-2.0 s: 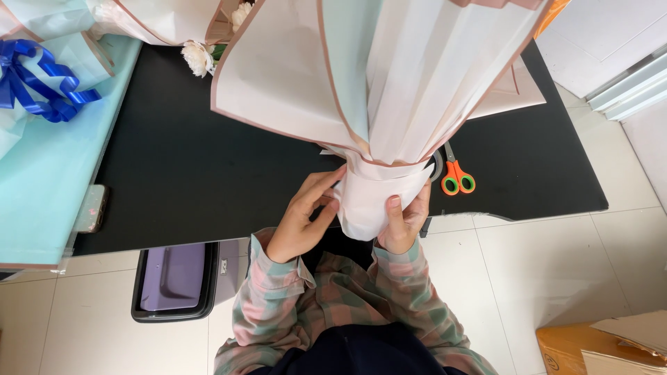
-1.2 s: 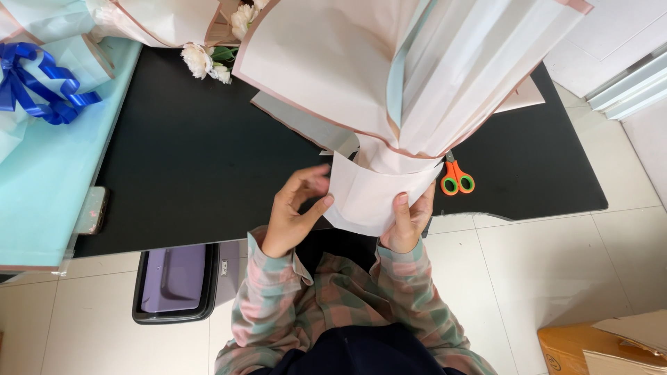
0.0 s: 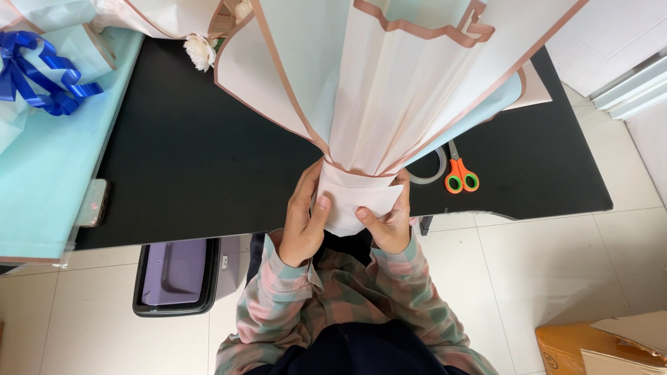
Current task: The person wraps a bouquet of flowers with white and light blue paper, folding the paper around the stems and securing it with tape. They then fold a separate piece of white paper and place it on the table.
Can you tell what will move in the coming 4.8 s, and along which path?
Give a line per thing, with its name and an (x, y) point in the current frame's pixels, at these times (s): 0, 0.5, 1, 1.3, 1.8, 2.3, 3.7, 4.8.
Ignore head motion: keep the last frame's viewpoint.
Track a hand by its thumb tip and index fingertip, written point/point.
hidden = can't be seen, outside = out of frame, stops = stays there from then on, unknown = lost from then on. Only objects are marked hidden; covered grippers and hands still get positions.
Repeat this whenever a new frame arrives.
white and light blue paper bouquet wrap: (375, 99) (367, 98) (355, 103) (361, 98) (341, 103) (315, 76) (261, 28) (261, 28)
small rectangular white paper: (354, 206) (343, 203) (337, 210) (339, 214) (337, 215) (332, 205) (494, 118) (480, 127)
left hand: (321, 194)/(328, 158) (348, 203)/(328, 160) (311, 190)/(318, 168) (307, 188)/(317, 171) (315, 203)/(305, 187) (302, 184)/(296, 172) (480, 164)/(482, 137) (527, 48)/(518, 39)
right hand: (358, 206)/(391, 159) (373, 202)/(388, 157) (367, 200)/(385, 156) (373, 197)/(385, 156) (375, 192)/(378, 158) (377, 169)/(367, 156) (514, 112)/(525, 99) outside

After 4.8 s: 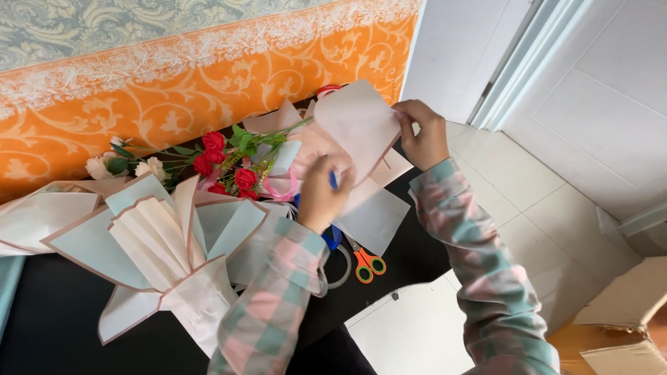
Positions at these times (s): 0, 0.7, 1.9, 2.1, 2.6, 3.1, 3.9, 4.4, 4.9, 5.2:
white and light blue paper bouquet wrap: (167, 258) (167, 258) (167, 258) (167, 258) (167, 258) (141, 257) (107, 259) (83, 242) (143, 204) (147, 207)
triangular white paper with pink border: (356, 125) (246, 278) (224, 334) (211, 330) (209, 328) (201, 328) (189, 328) (186, 288) (190, 280) (190, 283)
left hand: (354, 169)/(347, 163) (151, 280)/(144, 287) (153, 373)/outside (129, 350)/(109, 350) (170, 345)/(162, 326) (193, 339)/(150, 322) (173, 330)/(151, 290) (171, 303)/(146, 258) (169, 274)/(139, 244) (165, 271)/(135, 247)
right hand: (400, 111)/(392, 108) (266, 200)/(254, 196) (267, 275)/(267, 279) (240, 285)/(241, 285) (230, 289)/(232, 282) (216, 292)/(219, 291) (192, 289)/(200, 285) (188, 240)/(184, 235) (198, 226)/(193, 221) (200, 225)/(197, 217)

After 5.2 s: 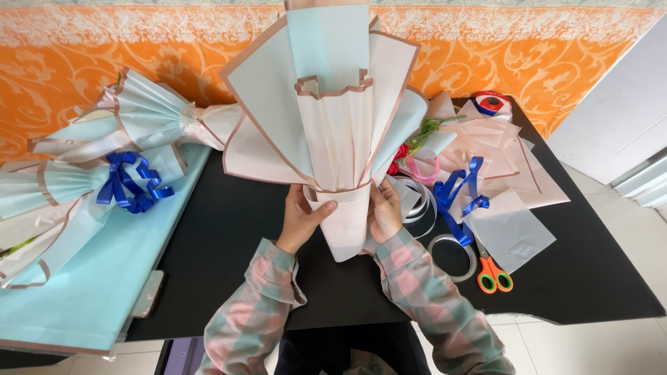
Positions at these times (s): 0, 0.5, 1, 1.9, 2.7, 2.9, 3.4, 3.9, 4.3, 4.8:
white and light blue paper bouquet wrap: (336, 146) (338, 159) (347, 157) (307, 155) (352, 154) (364, 160) (347, 164) (346, 168) (317, 158) (304, 156)
triangular white paper with pink border: (345, 222) (344, 229) (348, 230) (336, 225) (342, 229) (351, 230) (345, 239) (343, 243) (336, 230) (330, 225)
left hand: (337, 203)/(319, 174) (334, 213)/(329, 190) (336, 212)/(331, 186) (322, 203)/(298, 167) (344, 212)/(309, 182) (355, 217)/(320, 189) (346, 216)/(320, 180) (343, 220)/(320, 187) (324, 203)/(301, 181) (309, 194)/(296, 186)
right hand: (369, 177)/(365, 170) (364, 184)/(364, 176) (370, 185)/(370, 174) (353, 196)/(352, 191) (361, 191)/(356, 196) (362, 192)/(358, 191) (355, 195)/(353, 192) (352, 195)/(352, 192) (370, 186)/(364, 185) (366, 191)/(359, 191)

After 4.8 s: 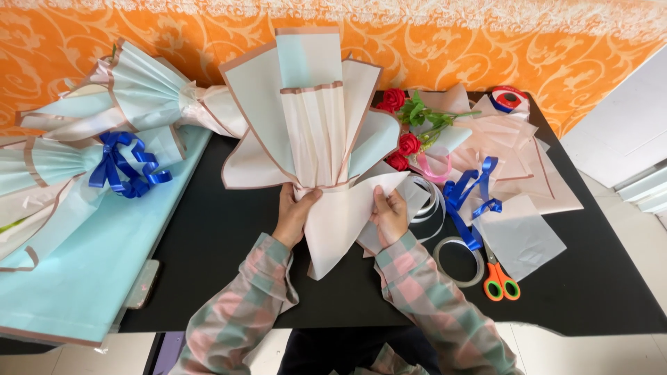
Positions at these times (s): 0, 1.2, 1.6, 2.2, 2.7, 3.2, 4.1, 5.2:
white and light blue paper bouquet wrap: (318, 146) (286, 149) (290, 154) stops
triangular white paper with pink border: (339, 219) (426, 195) (409, 198) (410, 199) (410, 199) (415, 195) (411, 203) (383, 224)
left hand: (322, 187)/(307, 178) (300, 166)/(288, 171) (307, 177)/(294, 179) (255, 222)/(220, 219) (388, 267)/(388, 257) (403, 248)/(406, 236) (407, 226)/(403, 212) (340, 202)/(329, 159)
right hand: (380, 186)/(372, 185) (512, 172)/(527, 164) (420, 200)/(440, 168) (402, 247)/(397, 219) (409, 227)/(406, 220) (408, 239)/(406, 212) (416, 227)/(410, 221) (481, 245)/(499, 236)

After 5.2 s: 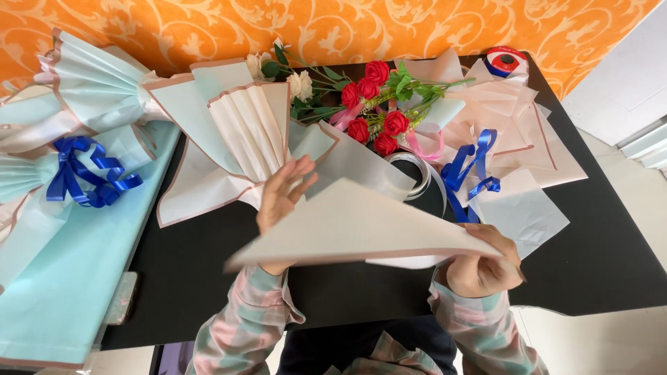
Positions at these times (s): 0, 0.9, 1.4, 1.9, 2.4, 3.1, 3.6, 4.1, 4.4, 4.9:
triangular white paper with pink border: (365, 227) (358, 262) (360, 273) (367, 278) (368, 276) (375, 318) (382, 313) (377, 280) (380, 268) (332, 263)
left hand: (308, 213)/(292, 163) (302, 260)/(306, 267) (269, 259)/(239, 255) (378, 301)/(376, 270) (379, 304)/(375, 272) (363, 298)/(355, 266) (321, 301)/(314, 306) (253, 280)/(259, 256) (296, 303)/(306, 247) (282, 247)/(267, 226)
right hand: (474, 246)/(494, 237) (401, 235)/(402, 244) (400, 244)/(402, 254) (394, 265)/(398, 261) (402, 285)/(407, 268) (414, 317)/(398, 315) (435, 308)/(440, 281) (446, 277)/(442, 264) (441, 266)/(438, 256) (392, 263)/(390, 253)

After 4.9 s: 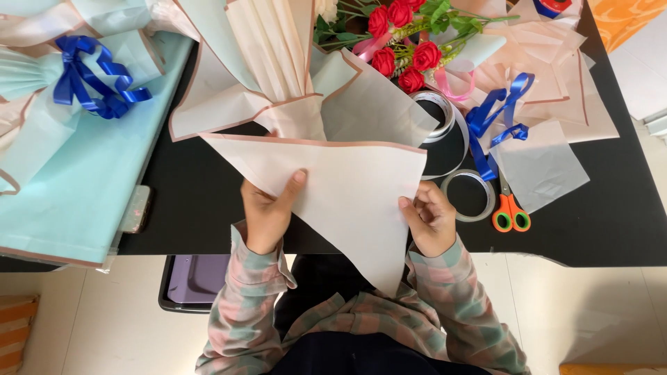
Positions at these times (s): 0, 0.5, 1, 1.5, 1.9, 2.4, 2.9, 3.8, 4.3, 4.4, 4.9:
triangular white paper with pink border: (344, 190) (312, 130) (300, 86) (286, 74) (285, 84) (306, 90) (306, 86) (298, 84) (294, 74) (325, 65) (602, 86)
left hand: (298, 164)/(284, 141) (249, 99)/(244, 107) (222, 60)/(221, 68) (224, 71)/(222, 66) (229, 77)/(229, 74) (246, 94)/(245, 95) (251, 100)/(249, 94) (215, 73)/(224, 78) (207, 72)/(222, 83) (232, 71)/(244, 88) (489, 70)/(469, 102)
right hand: (403, 198)/(403, 188) (366, 90)/(369, 98) (352, 36)/(347, 40) (347, 46)/(338, 46) (348, 51)/(342, 50) (350, 29)/(349, 25) (349, 20)/(347, 20) (345, 18)/(350, 17) (338, 12)/(338, 14) outside outside

